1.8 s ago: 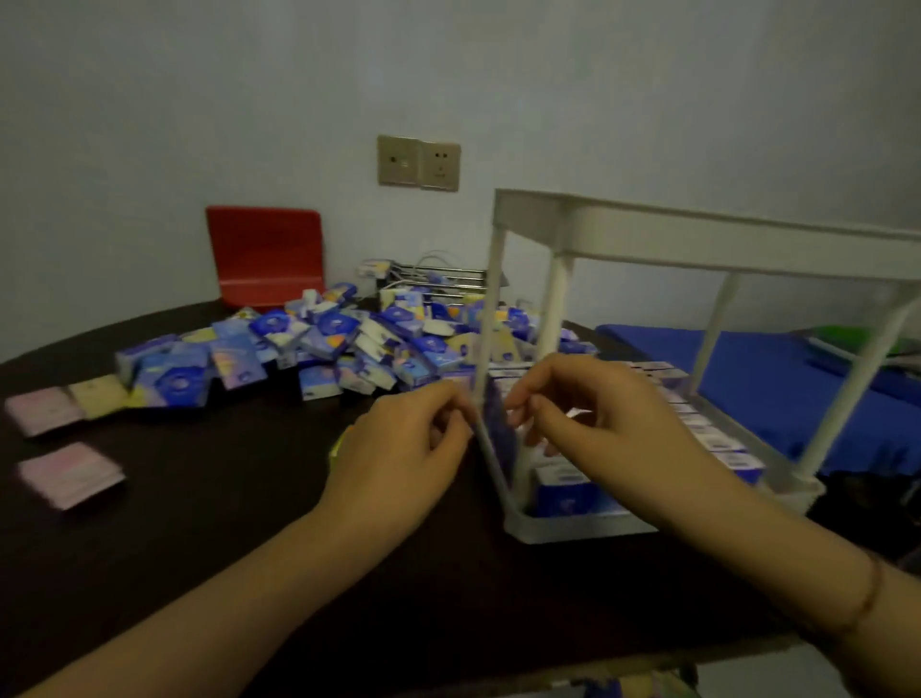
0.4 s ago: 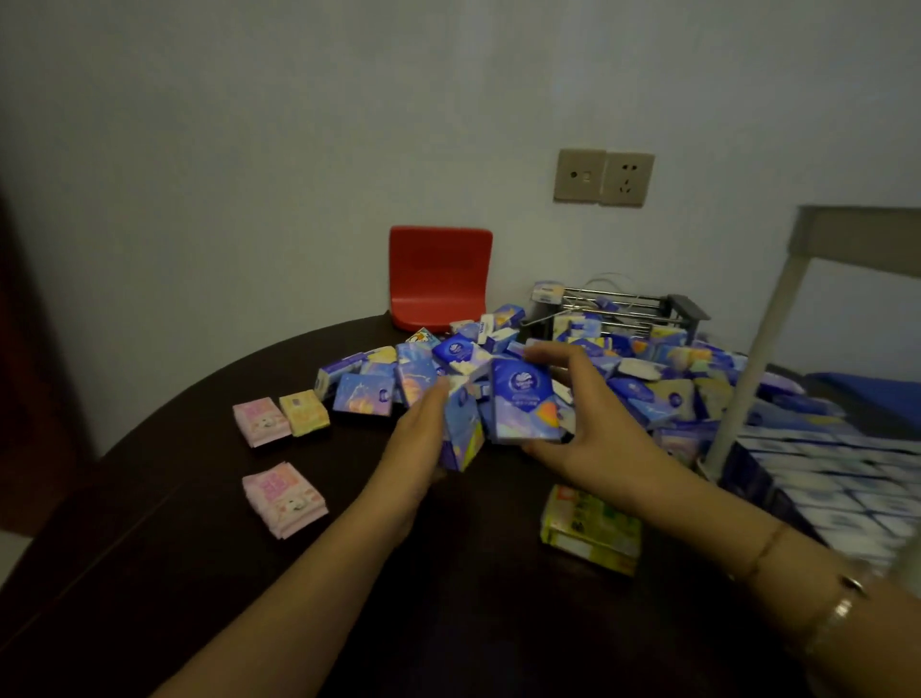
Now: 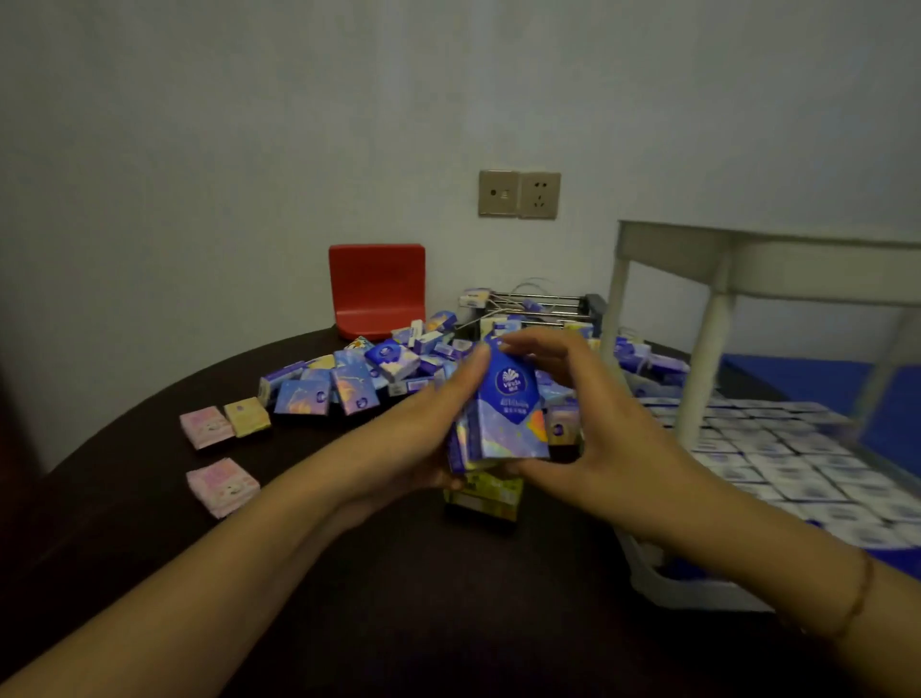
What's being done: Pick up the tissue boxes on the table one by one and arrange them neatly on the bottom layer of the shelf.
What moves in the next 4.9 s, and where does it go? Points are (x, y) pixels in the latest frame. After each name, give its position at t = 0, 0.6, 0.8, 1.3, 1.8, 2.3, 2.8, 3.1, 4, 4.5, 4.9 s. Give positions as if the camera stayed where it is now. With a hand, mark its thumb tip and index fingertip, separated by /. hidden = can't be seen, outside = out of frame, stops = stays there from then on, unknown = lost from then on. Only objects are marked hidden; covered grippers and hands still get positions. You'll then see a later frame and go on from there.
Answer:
dark blue tissue pack: (509, 407) (882, 526) outside (896, 426) (857, 439) (854, 448) (854, 448) (854, 448) hidden hidden hidden
blue tissue pack: (466, 429) (897, 499) outside (888, 422) (851, 427) (840, 434) (840, 434) (840, 434) hidden hidden hidden
blue and white tissue pack: hidden hidden hidden hidden hidden hidden hidden hidden (445, 394) (417, 409) (511, 406)
blue and white tissue pack: hidden hidden hidden hidden hidden hidden hidden hidden hidden (426, 392) (551, 397)
left hand: (497, 351)/(528, 395) (860, 543)/(828, 475) outside/(849, 439) (822, 484)/(775, 432) (821, 484)/(774, 433) (821, 484)/(774, 433) (856, 443)/(871, 438) (556, 433)/(579, 435) (375, 432)/(382, 410) (424, 404)/(437, 385) (542, 468)/(518, 373)
right hand: (491, 463)/(500, 338) (906, 522)/(806, 413) outside/(877, 437) (884, 441)/(890, 400) (845, 459)/(857, 419) (841, 477)/(845, 453) outside (663, 488)/(634, 491) (452, 402)/(458, 384) (423, 442)/(414, 381) (558, 442)/(553, 382)

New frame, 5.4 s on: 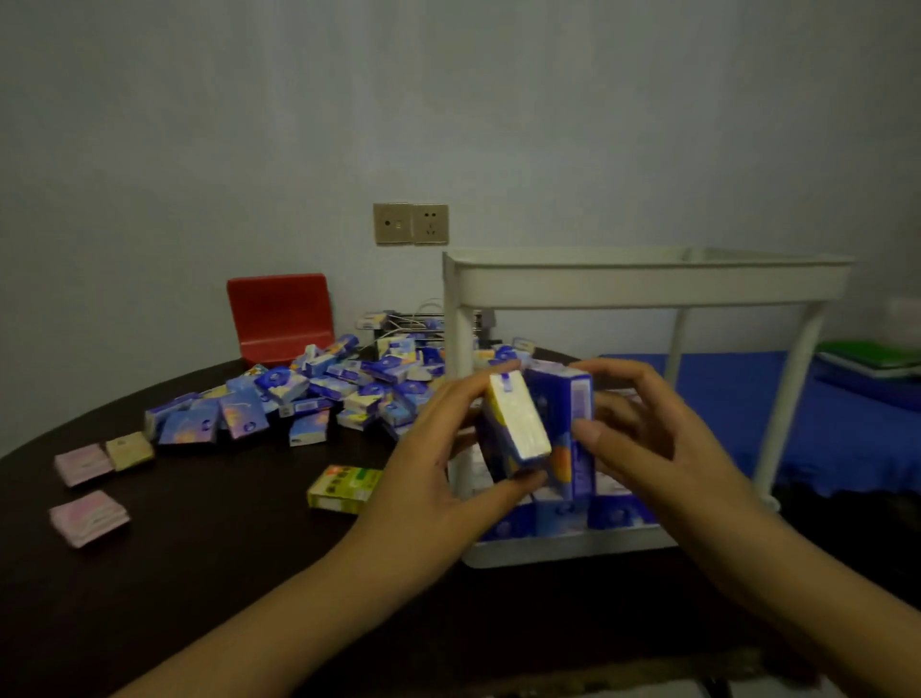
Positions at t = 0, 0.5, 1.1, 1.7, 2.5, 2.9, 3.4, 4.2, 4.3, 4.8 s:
blue and white tissue pack: (515, 423) (643, 419) (671, 382) (655, 433) hidden hidden hidden hidden hidden hidden
blue and white tissue pack: (564, 429) (685, 402) (692, 365) (648, 419) hidden hidden hidden hidden hidden hidden
light blue and pink tissue pack: (243, 414) (243, 414) (243, 414) (243, 414) (243, 414) (243, 414) (243, 414) (243, 466) (246, 462) (254, 429)
light blue and pink tissue pack: (308, 429) (308, 429) (308, 429) (308, 429) (308, 429) (308, 429) (308, 429) (305, 449) (302, 449) (275, 407)
left hand: (549, 472)/(534, 361) (641, 374)/(673, 428) (644, 356)/(679, 400) (622, 440)/(610, 408) (575, 428)/(593, 412) (311, 441)/(326, 439) (254, 445)/(240, 406) (238, 472)/(232, 435) (243, 461)/(234, 435) (201, 392)/(240, 420)
right hand: (580, 439)/(570, 364) (697, 433)/(686, 359) (670, 386)/(681, 343) (647, 454)/(639, 390) (631, 426)/(596, 418) (354, 460)/(330, 465) (302, 428)/(295, 414) (268, 455)/(314, 425) (271, 456)/(307, 428) (261, 427)/(288, 379)

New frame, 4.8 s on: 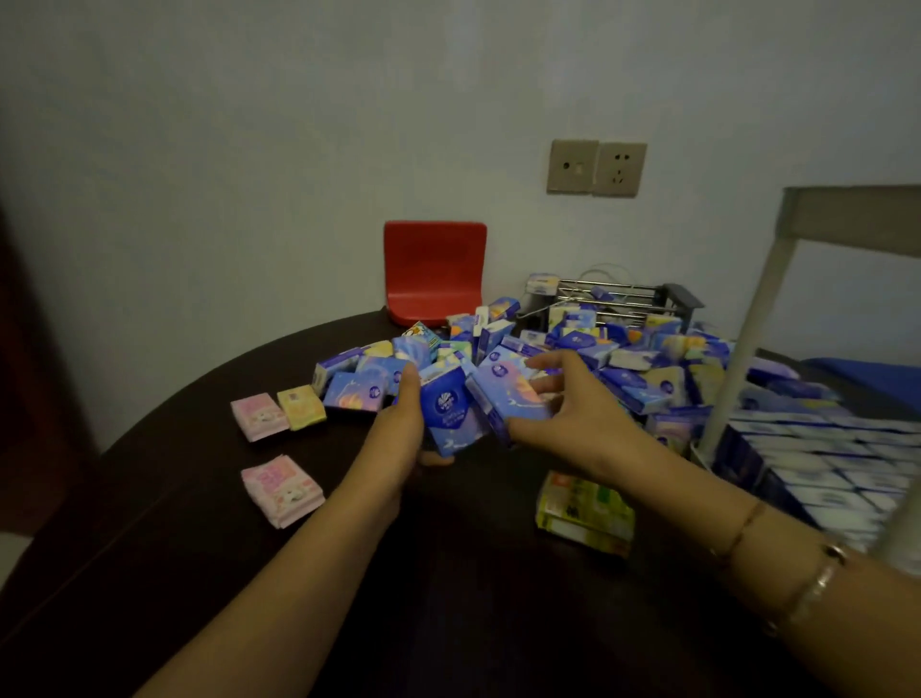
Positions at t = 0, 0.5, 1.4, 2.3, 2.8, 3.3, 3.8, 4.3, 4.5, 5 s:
light blue and pink tissue pack: (450, 407) (614, 369) outside outside hidden hidden hidden hidden hidden hidden
light blue and pink tissue pack: (508, 391) (779, 381) outside outside outside hidden hidden hidden hidden hidden
dark blue and yellow tissue pack: (446, 380) (446, 380) (446, 380) (446, 380) (446, 380) (446, 380) (421, 417) (409, 444) (445, 450) (849, 510)
blue Vinda tissue pack: (482, 400) (482, 400) (482, 400) (482, 400) (482, 400) (482, 400) (469, 408) (466, 418) (518, 439) outside
left hand: (414, 358)/(450, 398) (745, 419)/(718, 388) outside outside (720, 535)/(745, 525) (457, 451)/(428, 394) (446, 447)/(424, 388) (433, 436)/(428, 411) (468, 430)/(473, 432) outside/(887, 431)
right hand: (496, 417)/(521, 355) (769, 468)/(800, 299) outside outside (892, 572)/(831, 544) (510, 432)/(498, 406) (456, 427)/(468, 407) (475, 406)/(476, 409) (531, 383)/(522, 416) outside/(872, 452)

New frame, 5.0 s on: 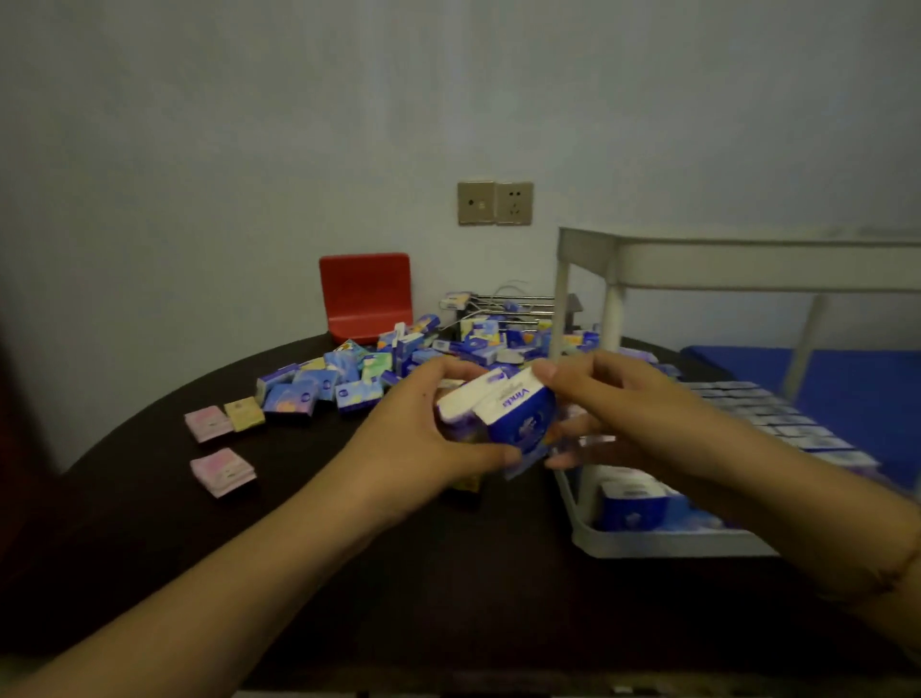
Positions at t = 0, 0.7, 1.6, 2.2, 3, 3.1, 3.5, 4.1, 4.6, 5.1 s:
dark blue and yellow tissue pack: (472, 403) (842, 389) (828, 460) hidden hidden hidden hidden hidden hidden hidden
blue Vinda tissue pack: (520, 414) (876, 429) (858, 490) (884, 495) stops
yellow-green box: (466, 484) (466, 484) (466, 484) (466, 484) (426, 439) (420, 433) (410, 430) (464, 407) (819, 434) (757, 402)
blue and pink tissue pack: hidden hidden hidden hidden (518, 373) (517, 372) (513, 374) (527, 392) (857, 393) (798, 386)
left hand: (526, 453)/(497, 364) (910, 449)/(852, 354) (821, 509)/(776, 429) (705, 481)/(720, 459) (443, 451)/(425, 420) (436, 443)/(416, 411) (429, 438)/(407, 410) (497, 429)/(478, 375) (845, 465)/(799, 395) (772, 422)/(723, 378)
right hand: (532, 365)/(537, 384) outside/(880, 357) (850, 506)/(812, 417) (744, 467)/(693, 440) (482, 412)/(490, 371) (490, 408)/(502, 370) (498, 406)/(495, 370) (534, 397)/(549, 407) (868, 394)/(899, 404) (785, 374)/(812, 395)

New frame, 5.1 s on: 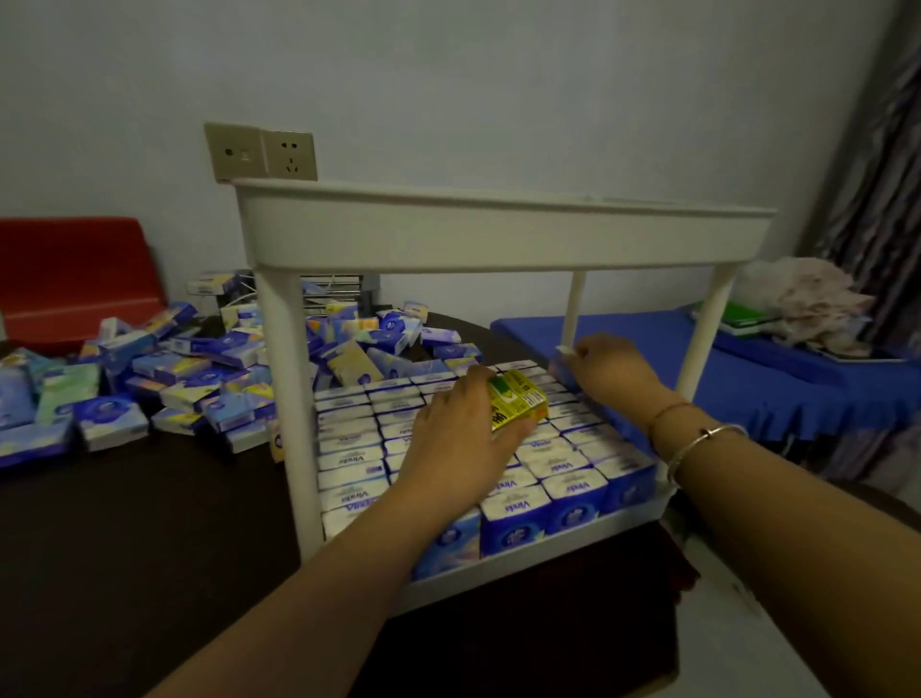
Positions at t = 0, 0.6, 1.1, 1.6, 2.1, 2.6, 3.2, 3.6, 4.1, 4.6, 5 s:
yellow-green box: (512, 399) (503, 404) (561, 386) (555, 431) stops
pastel blue and orange tissue pack: (275, 439) (275, 439) (275, 439) (275, 439) (275, 439) (275, 431) (248, 430) (543, 366) (607, 414) (542, 425) hidden
white two-tier plastic shelf: (486, 374) (486, 374) (486, 374) (486, 374) (486, 374) (486, 374) (486, 374) (486, 374) (501, 365) (448, 364) (388, 364)
left hand: (535, 413)/(494, 365) (545, 414)/(517, 359) (541, 430)/(523, 399) (513, 397)/(518, 395) (324, 536)/(342, 562) (278, 455)/(300, 434) (226, 456)/(230, 423) (373, 498)/(368, 467) (348, 493)/(368, 488) (226, 528)/(253, 509) (50, 575)/(69, 549)
right hand: (557, 351)/(580, 370) (517, 366)/(515, 370) (579, 374)/(583, 358) (573, 373)/(583, 348) (452, 423)/(414, 439) (373, 422)/(341, 437) (304, 399)/(305, 381) (557, 356)/(572, 336) (609, 404)/(627, 370) (531, 448)/(540, 420) (402, 455)/(411, 407)

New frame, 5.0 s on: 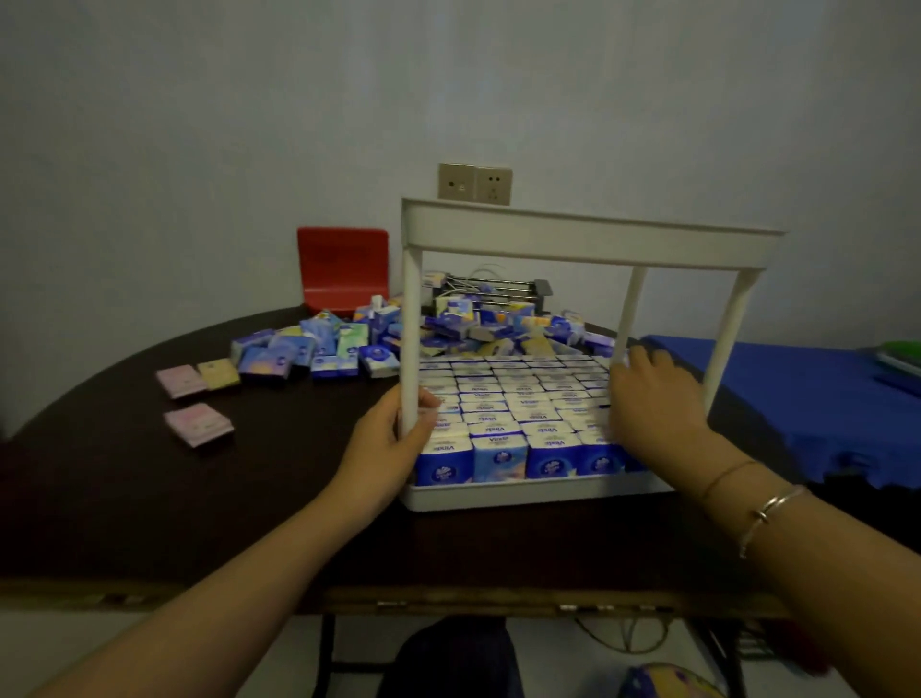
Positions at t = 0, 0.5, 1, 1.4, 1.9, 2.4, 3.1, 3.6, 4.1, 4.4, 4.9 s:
thick pink tissue pack: (199, 423) (216, 427) (316, 390) (366, 371) (367, 363) (401, 371) (406, 385) hidden hidden hidden (406, 377)
pink tissue pack: (181, 380) (181, 380) (181, 380) (181, 380) (236, 389) (302, 399) (370, 408) (397, 392) (409, 388) (404, 395) (409, 406)
yellow tissue pack: (219, 374) (219, 374) (219, 374) (219, 374) (255, 389) (273, 389) stops
left hand: (435, 410)/(441, 400) (234, 426)/(210, 374) (302, 371)/(315, 369) (274, 368)/(260, 353) (249, 402)/(239, 375) (286, 379)/(304, 368) (374, 397)/(386, 393) (392, 368)/(399, 377) (414, 363)/(413, 369) (406, 370)/(399, 373) (355, 355)/(351, 361)
right hand: (608, 399)/(615, 369) (389, 383)/(381, 379) (339, 396)/(322, 352) (344, 368)/(350, 344) (363, 358)/(348, 321) (376, 368)/(377, 346) (399, 384)/(390, 368) (397, 384)/(406, 385) (411, 381)/(419, 370) (413, 379)/(417, 369) (419, 383)/(427, 379)

